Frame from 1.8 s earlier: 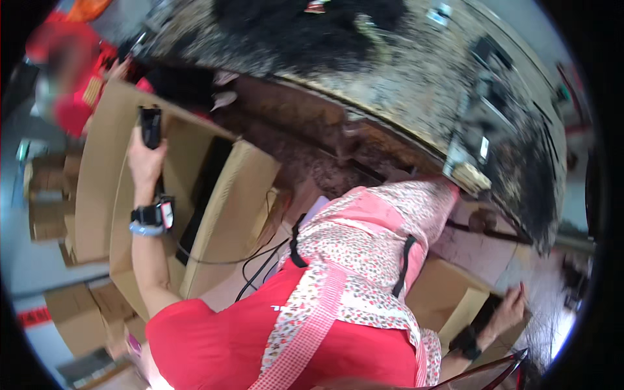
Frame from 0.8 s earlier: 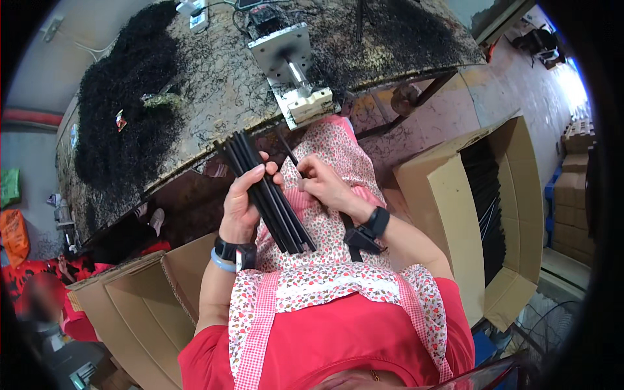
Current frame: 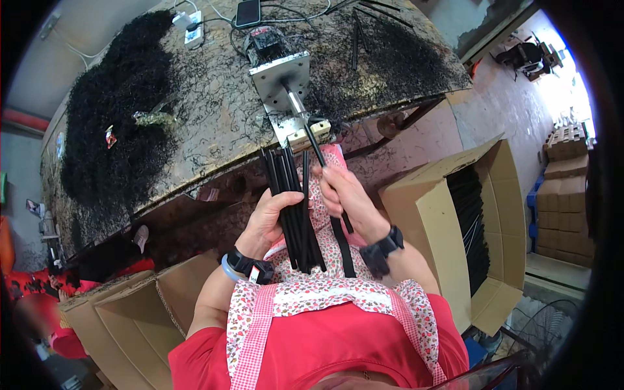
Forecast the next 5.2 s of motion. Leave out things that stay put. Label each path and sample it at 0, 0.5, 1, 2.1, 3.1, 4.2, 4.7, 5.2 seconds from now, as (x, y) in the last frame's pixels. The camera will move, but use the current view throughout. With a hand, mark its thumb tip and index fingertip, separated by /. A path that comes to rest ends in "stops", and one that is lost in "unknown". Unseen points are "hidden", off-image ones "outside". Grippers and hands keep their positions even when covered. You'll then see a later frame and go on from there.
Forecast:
bundle of black tubes: (292, 210) (296, 179) (307, 204) (311, 205) (325, 207) (333, 177) (330, 210) (320, 177)
bundle of black tubes: (328, 175) (323, 164) (332, 151) (337, 155) (352, 155) (353, 192) (360, 188) (351, 187)
left hand: (299, 196)/(302, 183) (312, 167)/(307, 156) (314, 193)/(317, 180) (327, 201)/(327, 194) (337, 199)/(334, 188) (346, 171)/(344, 166) (338, 202)/(337, 197) (335, 179)/(333, 171)
right hand: (326, 170)/(314, 175) (324, 172)/(317, 172) (327, 166)/(320, 158) (334, 182)/(334, 158) (345, 181)/(342, 171) (357, 208)/(359, 189) (351, 204)/(348, 194) (343, 209)/(341, 194)

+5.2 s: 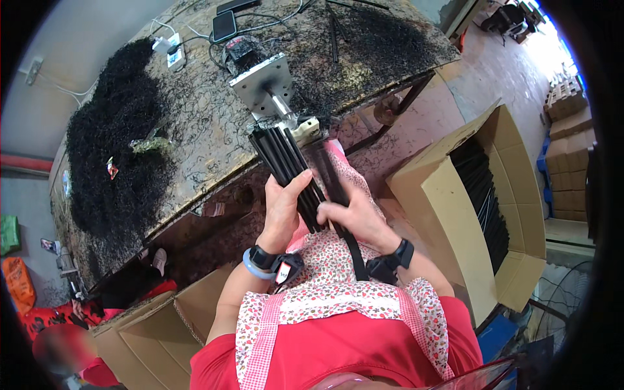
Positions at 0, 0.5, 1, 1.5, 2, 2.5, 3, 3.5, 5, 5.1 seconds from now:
bundle of black tubes: (292, 175) (299, 199) (292, 174) (299, 177) (294, 197) (294, 177) (302, 161) (295, 166) (273, 178) (276, 187)
bundle of black tubes: (330, 180) (334, 162) (341, 158) (351, 159) (334, 158) (338, 151) (338, 152) (330, 162) (314, 175) (314, 185)
left hand: (308, 174)/(306, 166) (312, 192)/(310, 185) (306, 165)/(304, 157) (313, 169)/(311, 162) (307, 187)/(308, 181) (312, 173)/(314, 168) (316, 152)/(319, 146) (310, 156)/(313, 151) (283, 159)/(290, 160) (287, 167)/(292, 170)
right hand: (323, 206)/(321, 190) (325, 194)/(323, 181) (329, 189)/(327, 180) (334, 192)/(330, 174) (324, 188)/(320, 167) (327, 186)/(323, 167) (333, 188)/(331, 170) (329, 198)/(324, 179) (302, 209)/(300, 190) (303, 215)/(302, 196)

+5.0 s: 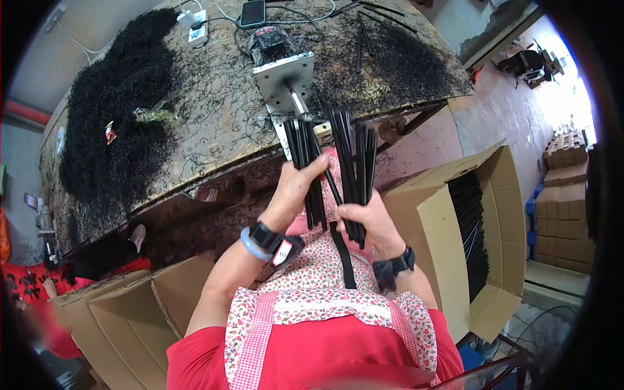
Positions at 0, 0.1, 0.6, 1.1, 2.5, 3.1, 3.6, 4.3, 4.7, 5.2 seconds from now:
bundle of black tubes: (308, 174) (309, 183) (303, 168) (306, 162) (306, 165) (292, 174) (305, 189) (303, 186) (294, 173) (295, 159)
bundle of black tubes: (355, 178) (353, 187) (334, 179) (346, 171) (341, 182) (338, 181) (329, 190) (343, 194) (342, 183) (332, 191)
left hand: (324, 156)/(327, 159) (326, 166)/(327, 169) (323, 158)/(327, 163) (325, 143)/(330, 147) (324, 150)/(330, 163) (314, 156)/(323, 162) (319, 162)/(329, 166) (321, 162)/(323, 177) (313, 148)/(318, 163) (313, 149)/(326, 156)
right hand: (338, 209)/(336, 190) (338, 215)/(337, 196) (328, 220)/(331, 195) (338, 204)/(335, 181) (329, 228)/(328, 199) (324, 223)/(330, 196) (324, 232)/(333, 189) (338, 233)/(328, 203) (334, 222)/(328, 187) (323, 238)/(328, 199)

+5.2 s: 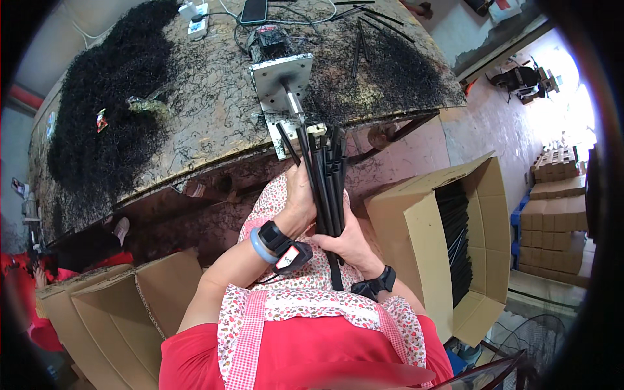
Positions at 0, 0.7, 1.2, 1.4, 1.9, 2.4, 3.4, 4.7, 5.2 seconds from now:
bundle of black tubes: (293, 158) (294, 173) (314, 186) (313, 169) hidden hidden (381, 235) (303, 203) (324, 178)
bundle of black tubes: (329, 190) (337, 187) (349, 195) (344, 180) (360, 205) (347, 231) hidden (332, 164) (345, 171)
left hand: (311, 149)/(324, 157) (305, 148)/(315, 160) (313, 166)/(323, 177) (313, 151)/(321, 162) (346, 206)/(349, 212) (310, 223)/(328, 224) (395, 223)/(392, 208) (314, 194)/(312, 183) (338, 169)/(335, 163)
right hand: (319, 235)/(324, 198) (325, 225)/(324, 200) (334, 236)/(333, 214) (334, 215)/(333, 197) (343, 248)/(343, 220) (377, 239)/(372, 219) (391, 199)/(380, 171) (330, 164)/(320, 169) (341, 188)/(341, 179)

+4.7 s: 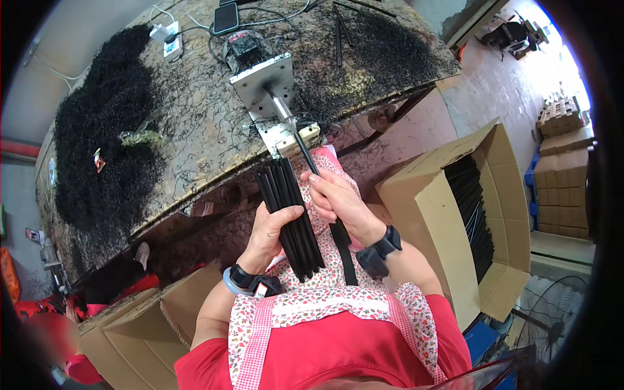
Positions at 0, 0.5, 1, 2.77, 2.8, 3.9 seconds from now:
bundle of black tubes: (291, 218) (306, 191) (308, 211) (311, 194) (311, 194) (319, 195)
bundle of black tubes: (315, 174) (331, 178) (342, 182) (342, 179) (342, 173) (355, 166)
left hand: (299, 208)/(298, 195) (320, 179)/(317, 172) (319, 204)/(320, 195) (333, 182)/(329, 175) (331, 185)/(327, 177) (334, 180)/(333, 174)
right hand: (313, 174)/(303, 180) (327, 198)/(328, 187) (334, 190)/(326, 178) (337, 204)/(334, 192) (337, 199)/(334, 185) (344, 194)/(344, 183)

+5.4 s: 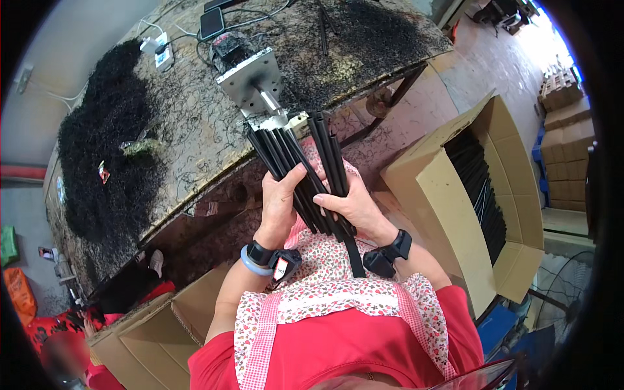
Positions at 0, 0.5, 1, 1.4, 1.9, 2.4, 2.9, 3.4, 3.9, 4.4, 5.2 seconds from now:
bundle of black tubes: (290, 178) (288, 184) (285, 186) (286, 192) (268, 184) (261, 217) (249, 183) (250, 158) (262, 176) (254, 177) (271, 168)
bundle of black tubes: (332, 171) (340, 170) (324, 189) (321, 173) (310, 182) (302, 184) (287, 184) (289, 152) (305, 165) (295, 176) (313, 172)
left hand: (304, 165)/(306, 161) (297, 168)/(300, 165) (299, 172)/(299, 169) (298, 177)/(298, 174) (280, 169)/(280, 166) (272, 209)/(274, 197) (262, 181)/(266, 177) (259, 149)/(267, 151) (271, 166)/(277, 167) (269, 166)/(278, 167) (285, 151)/(292, 155)
right hand: (316, 195)/(314, 184) (321, 197)/(316, 185) (321, 213)/(319, 195) (307, 199)/(307, 188) (295, 207)/(295, 192) (287, 208)/(286, 198) (280, 208)/(279, 198) (276, 181)/(275, 169) (291, 200)/(288, 188) (286, 213)/(282, 193) (306, 205)/(303, 174)

